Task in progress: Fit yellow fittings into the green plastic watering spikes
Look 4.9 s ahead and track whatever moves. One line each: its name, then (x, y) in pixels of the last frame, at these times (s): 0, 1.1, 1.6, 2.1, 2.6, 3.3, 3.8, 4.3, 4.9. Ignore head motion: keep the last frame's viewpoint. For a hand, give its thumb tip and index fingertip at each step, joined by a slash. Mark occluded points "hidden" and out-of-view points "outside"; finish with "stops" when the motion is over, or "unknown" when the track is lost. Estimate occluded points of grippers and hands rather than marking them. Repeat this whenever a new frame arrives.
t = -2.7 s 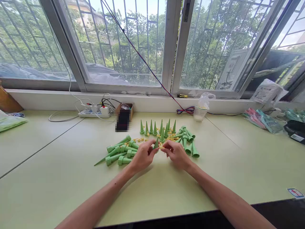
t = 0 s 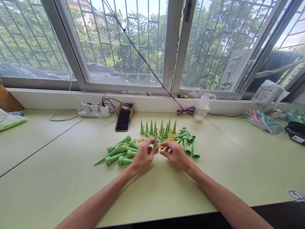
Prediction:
green plastic watering spike: (155, 143) (156, 145) (158, 147) (159, 148) (158, 147) (157, 148) (157, 149) (157, 148) (159, 145)
small yellow fitting: (161, 148) (161, 149) (161, 150) (162, 149) (161, 151) (159, 153) (159, 154) (159, 153) (162, 150)
left hand: (159, 147)/(160, 144) (159, 151)/(160, 146) (160, 153)/(160, 151) (162, 156)/(161, 151) (163, 156)/(161, 148) (161, 155)/(158, 153) (160, 155)/(158, 154) (160, 155)/(160, 152) (165, 153)/(161, 147)
right hand: (161, 152)/(159, 147) (162, 151)/(160, 150) (163, 148)/(166, 156) (163, 149)/(168, 157) (162, 151)/(167, 159) (160, 151)/(165, 161) (160, 151)/(164, 161) (160, 151)/(163, 161) (162, 145)/(163, 155)

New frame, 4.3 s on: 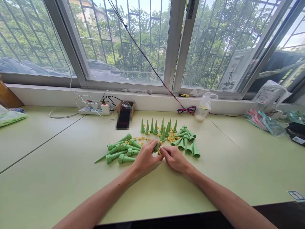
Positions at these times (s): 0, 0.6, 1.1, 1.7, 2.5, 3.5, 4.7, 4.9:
small yellow fitting: (160, 151) (163, 148) (160, 149) (160, 150) (160, 151) (160, 151) (163, 145) (164, 145)
right hand: (160, 149)/(163, 160) (163, 144)/(163, 154) (160, 148)/(162, 155) (160, 148)/(161, 156) (160, 149)/(163, 157) (160, 151)/(167, 161) (163, 145)/(164, 153) (164, 144)/(164, 150)

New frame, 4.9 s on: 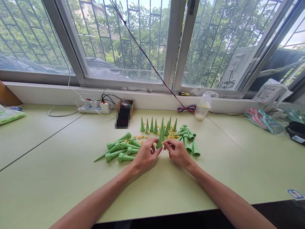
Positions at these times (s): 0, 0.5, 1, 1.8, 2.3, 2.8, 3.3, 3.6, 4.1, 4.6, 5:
right hand: (164, 143)/(164, 149) (164, 142)/(164, 148) (164, 143)/(165, 147) (164, 142)/(168, 151) (163, 142)/(165, 149) (162, 143)/(166, 152) (163, 143)/(166, 152) (164, 143)/(166, 152) (163, 144)/(169, 154) (163, 146)/(168, 154) (163, 145)/(166, 155)

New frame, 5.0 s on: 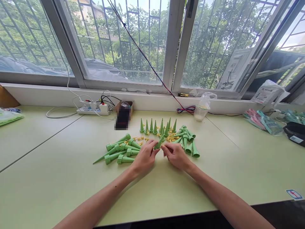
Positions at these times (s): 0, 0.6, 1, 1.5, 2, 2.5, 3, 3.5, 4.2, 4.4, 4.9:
left hand: (159, 148)/(160, 150) (163, 153)/(162, 148) (163, 151)/(160, 150) (161, 151)/(158, 151) (161, 152)/(159, 150) (161, 152)/(160, 149) (160, 151)/(160, 145) (161, 152)/(160, 150) (161, 154)/(159, 152) (161, 154)/(160, 151) (161, 151)/(160, 148)
right hand: (162, 146)/(166, 156) (162, 145)/(164, 153) (161, 147)/(161, 152) (160, 148)/(161, 154) (160, 147)/(162, 155) (161, 146)/(162, 154) (158, 148)/(158, 156) (159, 149)/(158, 157) (160, 153)/(163, 163) (160, 153)/(163, 163) (160, 148)/(162, 154)

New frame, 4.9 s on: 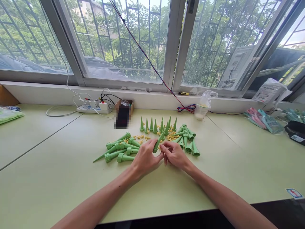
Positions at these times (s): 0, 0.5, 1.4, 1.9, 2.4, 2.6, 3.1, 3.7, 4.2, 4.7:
left hand: (161, 150)/(160, 147) (162, 150)/(162, 140) (161, 148)/(162, 140) (163, 149)/(163, 139) (162, 151)/(163, 142) (162, 151)/(163, 144) (162, 150)/(162, 142) (163, 149)/(164, 140) stops

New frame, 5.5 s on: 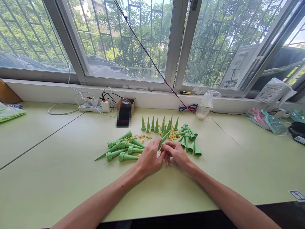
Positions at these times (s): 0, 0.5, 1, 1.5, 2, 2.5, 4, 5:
right hand: (162, 145)/(163, 153) (162, 144)/(162, 152) (160, 146)/(164, 153) (160, 148)/(163, 158) (161, 146)/(164, 154) (162, 145)/(164, 153) (165, 141)/(165, 154) (168, 138)/(168, 142)

